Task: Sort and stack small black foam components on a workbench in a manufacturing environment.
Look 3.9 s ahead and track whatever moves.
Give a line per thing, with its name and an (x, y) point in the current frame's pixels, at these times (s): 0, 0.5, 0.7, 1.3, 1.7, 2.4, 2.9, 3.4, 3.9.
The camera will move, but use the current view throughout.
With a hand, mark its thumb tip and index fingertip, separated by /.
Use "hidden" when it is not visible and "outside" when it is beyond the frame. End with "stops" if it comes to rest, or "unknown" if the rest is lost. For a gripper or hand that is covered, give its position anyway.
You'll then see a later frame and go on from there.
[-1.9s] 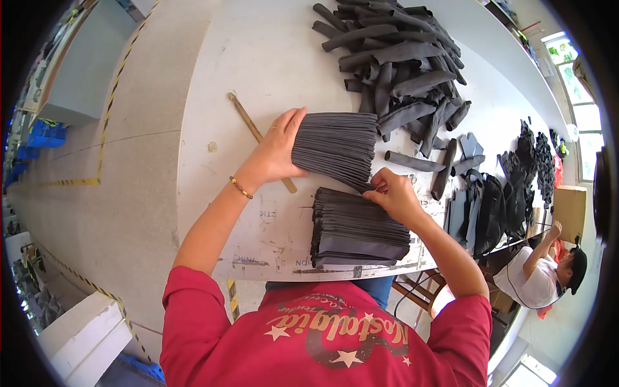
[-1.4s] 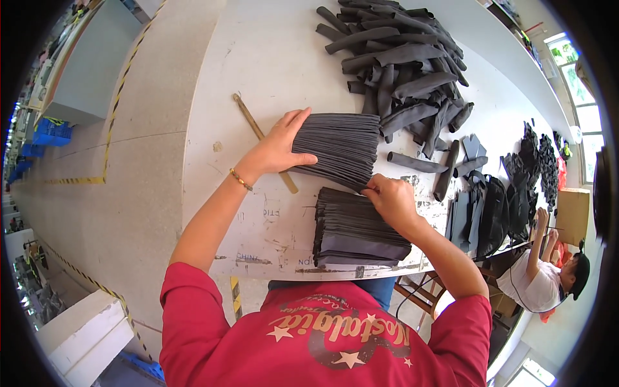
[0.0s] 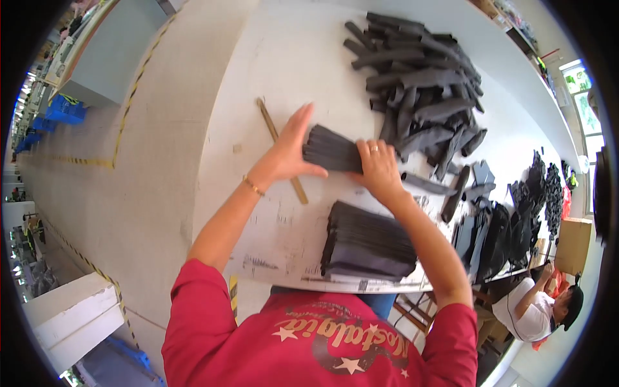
thin stack of black foam strips: (346, 155) (320, 117) (286, 47) (282, 3) hidden hidden hidden hidden hidden
thick stack of black foam strips: (368, 243) (368, 243) (368, 243) (368, 243) (368, 243) (366, 240) (369, 242) (361, 282) (367, 265)
left hand: (325, 167)/(313, 106) (269, 98)/(275, 83) (233, 97)/(231, 94) (253, 99)/(248, 95) (244, 80)/(239, 78) (375, 287)/(387, 278) (369, 275)/(380, 263) (360, 257)/(369, 239) (354, 283)/(379, 232)
right hand: (353, 174)/(360, 143) (351, 153)/(360, 124) (318, 80)/(326, 53) (298, 15)/outside (375, 157)/(373, 138) (383, 242)/(378, 196) (381, 248)/(383, 210) (372, 307)/(367, 263) (360, 280)/(367, 256)

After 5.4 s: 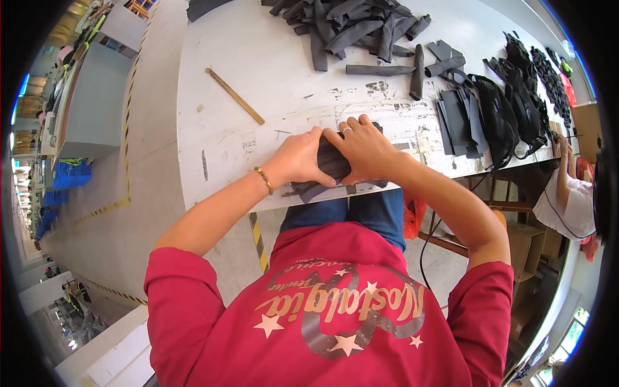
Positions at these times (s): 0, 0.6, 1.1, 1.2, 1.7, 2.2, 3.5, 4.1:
thick stack of black foam strips: (337, 161) (343, 131) (346, 143) (343, 142) (345, 151) (345, 141) stops
left hand: (331, 185)/(316, 142) (331, 160)/(335, 104) (329, 170)/(335, 109) (328, 170)/(331, 109) (331, 167)/(331, 115) (337, 151)/(339, 103) (333, 200)/(338, 169) (337, 188)/(335, 144)
right hand: (349, 180)/(328, 131) (344, 164)/(346, 102) (325, 99)/(323, 77) (323, 87)/(316, 72) (344, 176)/(355, 114) (347, 149)/(345, 106) (356, 133)/(339, 91) (358, 132)/(339, 91)

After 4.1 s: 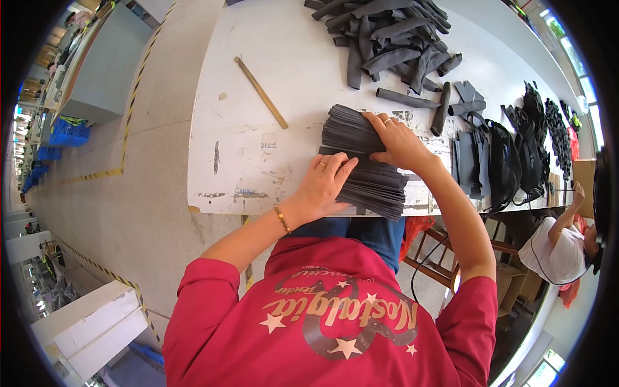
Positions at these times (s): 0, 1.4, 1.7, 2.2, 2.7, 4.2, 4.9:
thick stack of black foam strips: (362, 163) (364, 164) (365, 163) (363, 163) (365, 164) (365, 150) (365, 150)
left hand: (348, 206)/(356, 164) (340, 211)/(353, 186) (341, 213)/(356, 179) (341, 205)/(355, 171) (336, 204)/(355, 174) (340, 171)/(358, 121) (345, 167)/(365, 114)
right hand: (376, 156)/(368, 113) (370, 159)/(374, 109) (381, 148)/(373, 105) (373, 158)/(372, 109) (378, 151)/(371, 105) (365, 157)/(367, 106) (402, 62)/(416, 45)

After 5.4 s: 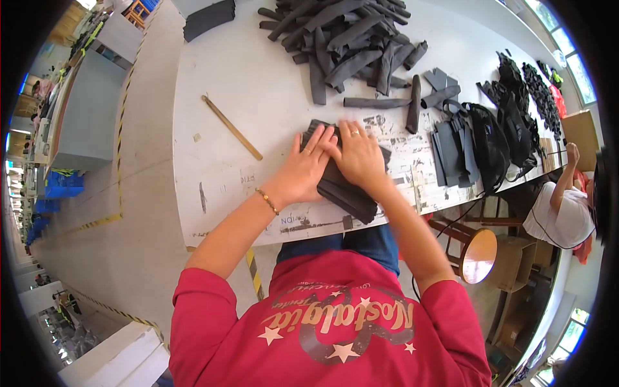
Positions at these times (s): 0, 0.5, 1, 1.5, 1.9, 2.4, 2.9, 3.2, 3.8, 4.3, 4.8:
right hand: (326, 146)/(346, 119) (318, 195)/(346, 130) (333, 194)/(341, 136) (355, 143)/(358, 136) (348, 155)/(355, 143) (339, 175)/(353, 133) (357, 91)/(375, 52) (336, 155)/(344, 123) (344, 198)/(348, 139) (347, 184)/(358, 138) (348, 184)/(359, 138)

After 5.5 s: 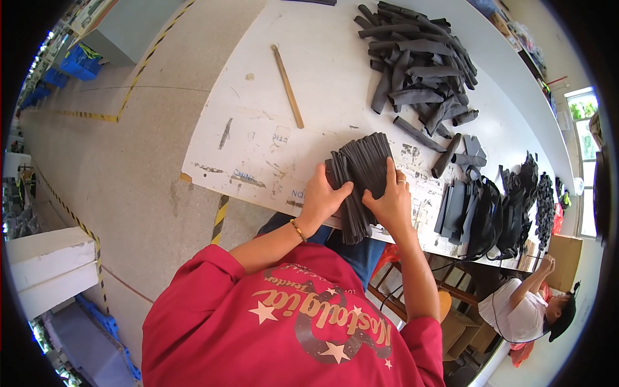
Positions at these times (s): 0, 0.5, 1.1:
left hand: (350, 184)/(332, 171) (360, 177)/(337, 161) (355, 179)/(341, 162)
right hand: (366, 194)/(392, 158) (367, 200)/(400, 169) (365, 203)/(401, 167)

